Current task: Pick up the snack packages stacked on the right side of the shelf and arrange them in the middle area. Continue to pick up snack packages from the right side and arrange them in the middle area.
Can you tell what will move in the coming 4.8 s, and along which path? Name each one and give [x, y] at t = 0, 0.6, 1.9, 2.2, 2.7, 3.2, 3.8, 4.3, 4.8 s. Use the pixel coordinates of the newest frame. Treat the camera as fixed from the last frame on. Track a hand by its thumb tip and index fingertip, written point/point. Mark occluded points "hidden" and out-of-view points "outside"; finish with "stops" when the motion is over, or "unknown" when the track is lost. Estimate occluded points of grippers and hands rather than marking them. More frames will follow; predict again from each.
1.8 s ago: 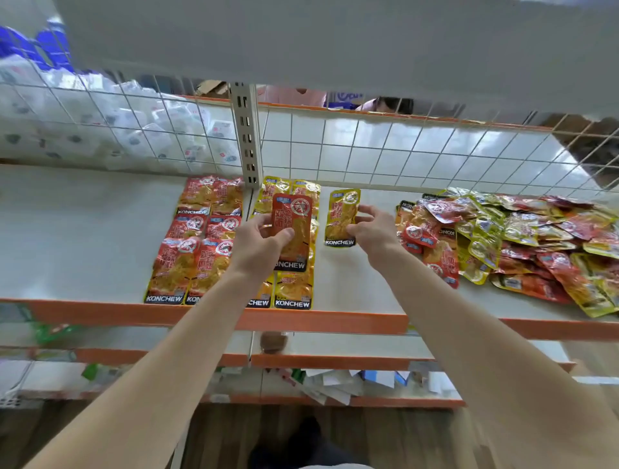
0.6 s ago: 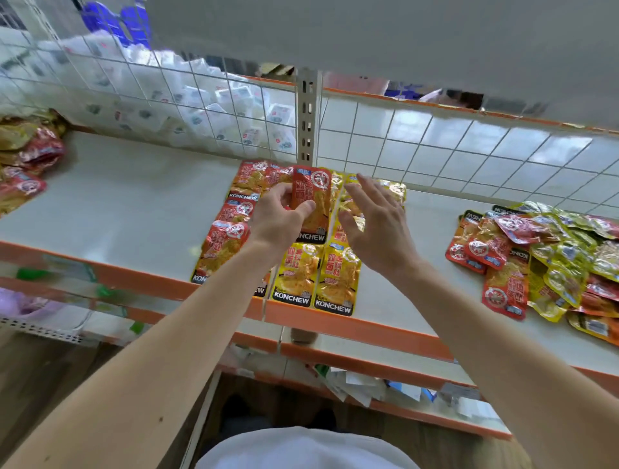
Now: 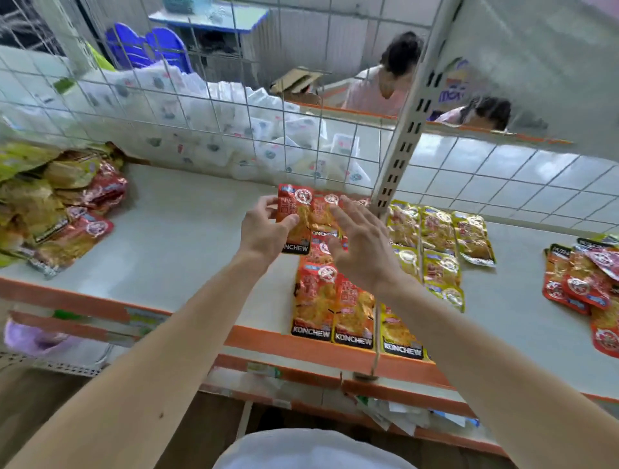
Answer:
left hand: [300, 216]/[283, 200] [285, 216]/[279, 204] [368, 256]/[370, 230] [521, 336]/[513, 295] outside outside outside outside outside
right hand: [327, 235]/[332, 202] [314, 230]/[322, 203] [392, 268]/[403, 231] [575, 359]/[594, 314] outside outside outside outside outside

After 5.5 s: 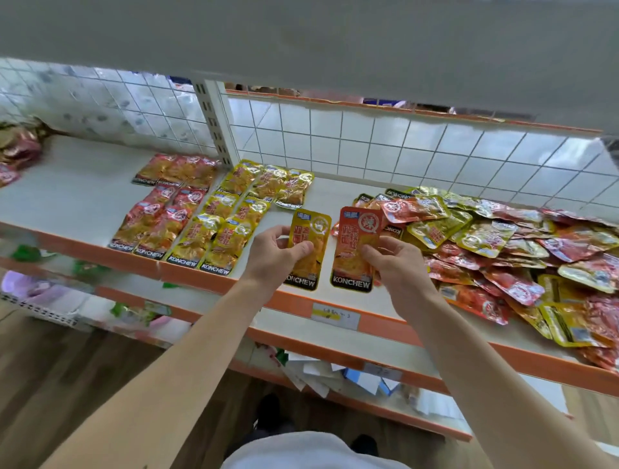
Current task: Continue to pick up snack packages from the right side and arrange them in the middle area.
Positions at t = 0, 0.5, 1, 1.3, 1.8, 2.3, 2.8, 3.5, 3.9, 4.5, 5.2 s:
yellow KONCHEW snack packet: [307, 249] [280, 232] [282, 228] [277, 225] [266, 223] [266, 223] [266, 223] [266, 223] [269, 221] [273, 224] [273, 224]
red KONCHEW snack packet: [356, 249] [319, 239] [309, 233] [309, 235] [303, 224] [215, 226] [133, 197] [129, 203] stops
left hand: [310, 242]/[304, 233] [280, 224]/[271, 219] [276, 250]/[286, 235] [279, 248]/[284, 235] [249, 233]/[254, 212] [174, 243]/[174, 205] [106, 205]/[111, 179] [119, 210]/[130, 193] [124, 214]/[129, 194] [150, 217]/[164, 196] [288, 264]/[297, 232]
right hand: [360, 246]/[358, 238] [324, 238]/[319, 232] [315, 233]/[310, 227] [313, 235]/[310, 228] [306, 225]/[306, 218] [224, 226]/[225, 220] [140, 195]/[145, 190] [225, 207]/[230, 197] [258, 229]/[275, 218] [235, 221]/[252, 202] [326, 276]/[352, 245]

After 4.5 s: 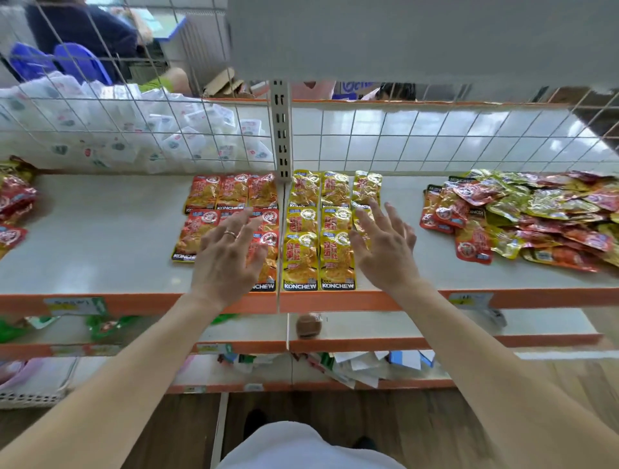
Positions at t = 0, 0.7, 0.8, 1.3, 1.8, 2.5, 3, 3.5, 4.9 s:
red KONCHEW snack packet: hidden outside outside outside outside outside outside [606, 234] [225, 344]
red KONCHEW snack packet: hidden outside outside outside outside outside outside outside [296, 304]
left hand: [265, 245]/[259, 221] [450, 261]/[430, 230] [471, 259]/[451, 227] [542, 259]/[529, 229] [617, 251]/[597, 218] outside outside [582, 230]/[564, 215] [218, 322]/[215, 307]
right hand: [352, 232]/[356, 209] [490, 263]/[489, 231] [505, 264]/[506, 231] [570, 254]/[589, 227] outside outside outside outside [296, 302]/[296, 298]

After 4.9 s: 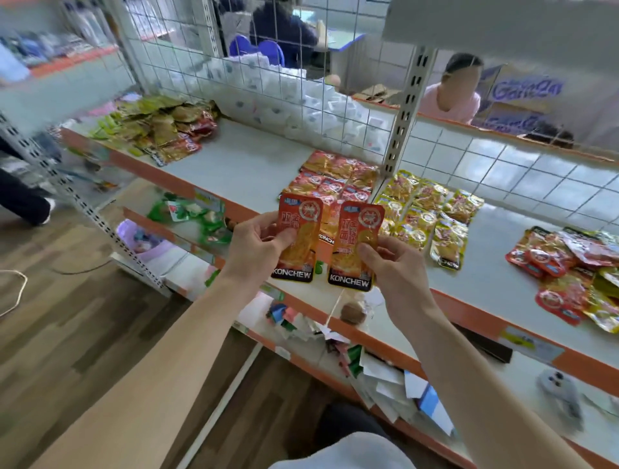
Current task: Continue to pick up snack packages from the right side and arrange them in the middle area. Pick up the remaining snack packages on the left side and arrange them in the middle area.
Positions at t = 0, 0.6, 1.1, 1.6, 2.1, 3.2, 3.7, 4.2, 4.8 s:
red KONCHEW snack packet: [297, 238] [256, 190] [257, 164] [260, 154] [258, 149] [278, 144] stops
red KONCHEW snack packet: [355, 246] [302, 199] [295, 176] [288, 161] [290, 160] [294, 150] stops
left hand: [296, 228]/[299, 217] [254, 187]/[249, 177] [255, 166]/[251, 152] [259, 157]/[261, 137] [258, 154]/[265, 150] [271, 156]/[280, 149] [272, 156]/[281, 150] [255, 146]/[263, 134] [150, 125]/[150, 115]
right hand: [356, 243]/[357, 239] [305, 198]/[306, 196] [296, 171]/[309, 164] [288, 159]/[308, 144] [290, 161]/[301, 158] [286, 159]/[297, 147] [286, 159]/[298, 147] [274, 152]/[287, 133] [181, 136]/[187, 117]

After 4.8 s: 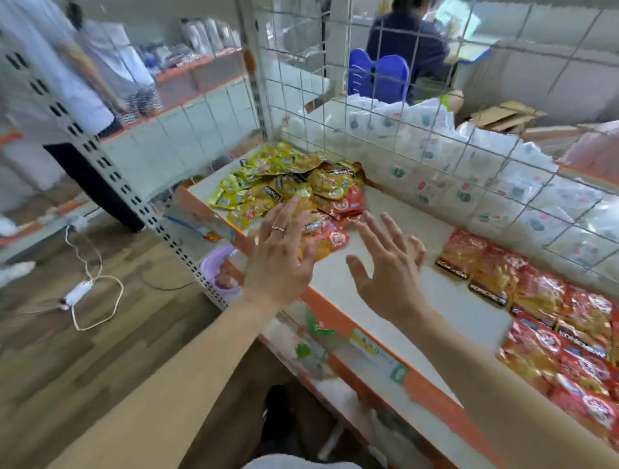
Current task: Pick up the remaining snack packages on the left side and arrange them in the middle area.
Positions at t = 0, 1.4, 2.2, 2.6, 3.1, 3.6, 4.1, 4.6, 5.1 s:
yellow KONCHEW snack packet: hidden [297, 190] [447, 332] [459, 351] [453, 333] [448, 327] [481, 354] outside outside
red KONCHEW snack packet: [326, 241] [327, 241] [526, 394] [514, 390] [507, 388] [510, 389] stops
left hand: [312, 241]/[305, 214] [294, 203]/[291, 177] [449, 324]/[451, 324] [458, 343]/[463, 342] [458, 324]/[458, 325] [452, 319]/[453, 315] [487, 347]/[490, 343] outside outside
right hand: [350, 256]/[357, 222] [323, 240]/[348, 233] [542, 391]/[545, 381] [534, 382]/[565, 387] [501, 377]/[521, 333] [500, 377]/[520, 337] [558, 419]/[572, 361] outside unknown

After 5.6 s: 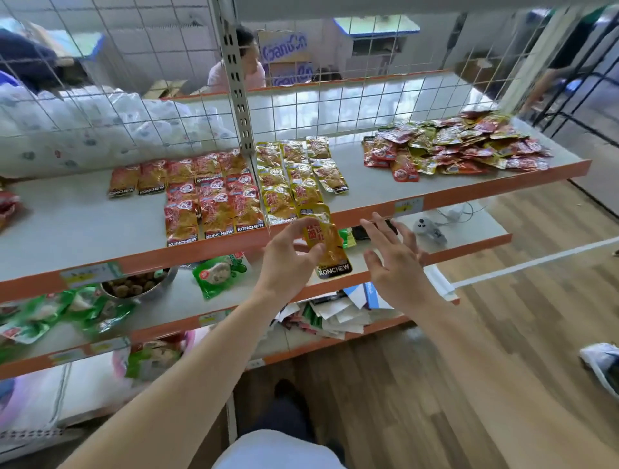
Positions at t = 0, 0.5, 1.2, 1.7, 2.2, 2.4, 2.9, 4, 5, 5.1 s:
yellow KONCHEW snack packet: [325, 242] [329, 185] [337, 195] stops
left hand: [324, 242]/[319, 217] [328, 189]/[326, 165] [339, 199]/[333, 188] [335, 203]/[328, 185] [338, 199]/[327, 182] [341, 197]/[327, 179] [341, 199]/[330, 181] [339, 192]/[334, 173] [471, 172]/[472, 140] [480, 175]/[486, 142]
right hand: [366, 249]/[362, 217] [365, 207]/[355, 181] [344, 196]/[343, 174] [341, 197]/[338, 173] [346, 195]/[344, 176] [346, 176]/[344, 158] [320, 162]/[313, 155] [359, 176]/[357, 159] [499, 159]/[497, 140] [513, 158]/[511, 141]

